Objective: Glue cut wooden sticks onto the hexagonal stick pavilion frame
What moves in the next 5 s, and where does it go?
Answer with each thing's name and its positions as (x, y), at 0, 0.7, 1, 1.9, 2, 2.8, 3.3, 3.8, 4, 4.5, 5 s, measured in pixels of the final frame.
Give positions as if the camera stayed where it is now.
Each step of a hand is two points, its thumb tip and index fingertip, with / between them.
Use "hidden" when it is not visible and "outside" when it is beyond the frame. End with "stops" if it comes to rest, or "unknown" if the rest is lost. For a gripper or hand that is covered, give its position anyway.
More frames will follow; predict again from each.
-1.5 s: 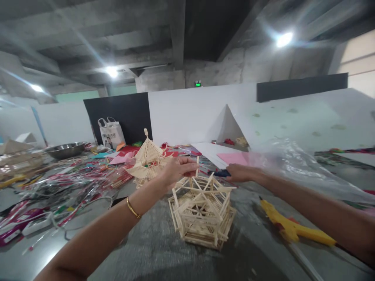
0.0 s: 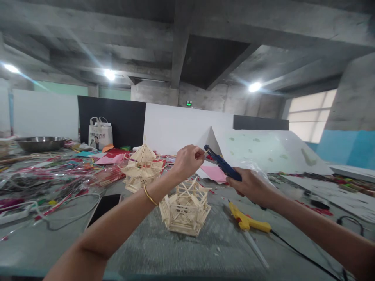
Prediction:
blue-handled cutting pliers: (227, 168) (226, 159) (226, 147) (229, 152) (229, 153) (227, 152) (226, 153) (226, 152) (226, 153) (227, 155) (225, 156)
short wooden stick: (206, 152) (207, 147) (209, 139) (210, 141) (211, 141) (208, 141) (208, 141) (209, 141) (209, 142) hidden hidden
left hand: (202, 157)/(203, 158) (203, 150)/(204, 152) (206, 142)/(207, 143) (207, 145)/(209, 147) (207, 146)/(209, 147) (205, 145)/(206, 147) stops
right hand: (228, 178)/(231, 183) (223, 166)/(230, 172) (219, 153)/(228, 162) (221, 158)/(233, 167) (222, 158)/(233, 168) (221, 159)/(234, 168) (220, 159)/(231, 167) (222, 159)/(232, 167) (221, 159)/(232, 168) (223, 162)/(231, 168) (222, 163)/(228, 166)

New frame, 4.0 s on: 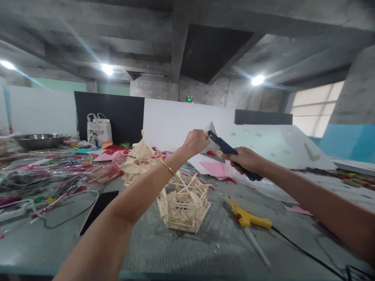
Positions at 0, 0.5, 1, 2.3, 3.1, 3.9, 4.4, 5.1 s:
blue-handled cutting pliers: (227, 148) (228, 150) (226, 152) (229, 151) (221, 148) (208, 153) (204, 151) (204, 150)
short wooden stick: (209, 137) hidden hidden (211, 137) (205, 138) (196, 140) (191, 142) hidden
left hand: (206, 139)/(206, 142) (206, 140)/(205, 142) (206, 141)/(205, 143) (207, 140)/(208, 143) (203, 139)/(203, 141) (193, 146)/(194, 147) stops
right hand: (222, 155)/(233, 164) (224, 157)/(232, 164) (223, 159)/(229, 162) (226, 159)/(232, 165) (214, 156)/(223, 161) (199, 157)/(211, 162) (196, 154)/(204, 161) (198, 153)/(206, 158)

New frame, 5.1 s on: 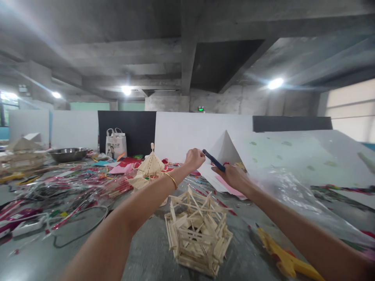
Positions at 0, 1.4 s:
left hand: (202, 158)/(203, 160) (198, 162)/(196, 163)
right hand: (211, 169)/(221, 175) (204, 169)/(214, 180)

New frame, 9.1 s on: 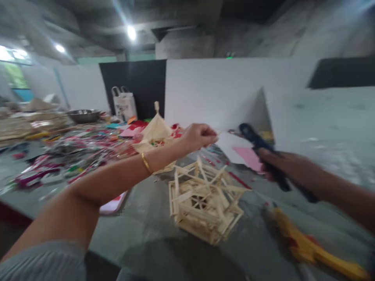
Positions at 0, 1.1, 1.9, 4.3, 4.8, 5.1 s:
blue-handled cutting pliers: hidden (267, 147) (256, 134) (265, 198) stops
yellow hot glue gun: (302, 244) (302, 244) (302, 244) (307, 246) (343, 273) outside
short wooden stick: (219, 135) (235, 131) hidden (219, 167) (226, 179) (246, 187)
left hand: (220, 137)/(216, 138) (229, 135)/(232, 135) (234, 125)/(234, 125) (219, 173)/(216, 174) (224, 186)/(220, 182) (242, 192)/(236, 188)

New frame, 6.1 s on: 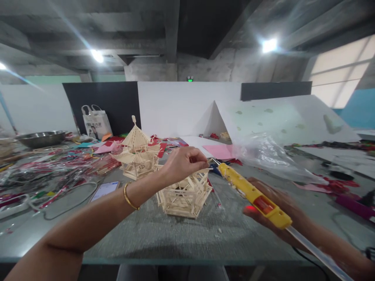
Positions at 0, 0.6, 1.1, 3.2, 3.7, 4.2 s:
yellow hot glue gun: (256, 197) (254, 194) (255, 193) (251, 177) (241, 191) (240, 193)
short wooden stick: (210, 162) (206, 160) (201, 157) (184, 170) (184, 174) (183, 177)
left hand: (209, 165)/(205, 164) (209, 166)/(203, 163) (205, 156)/(199, 158) (182, 169)/(183, 171) (179, 172)/(183, 177) (178, 174)/(182, 180)

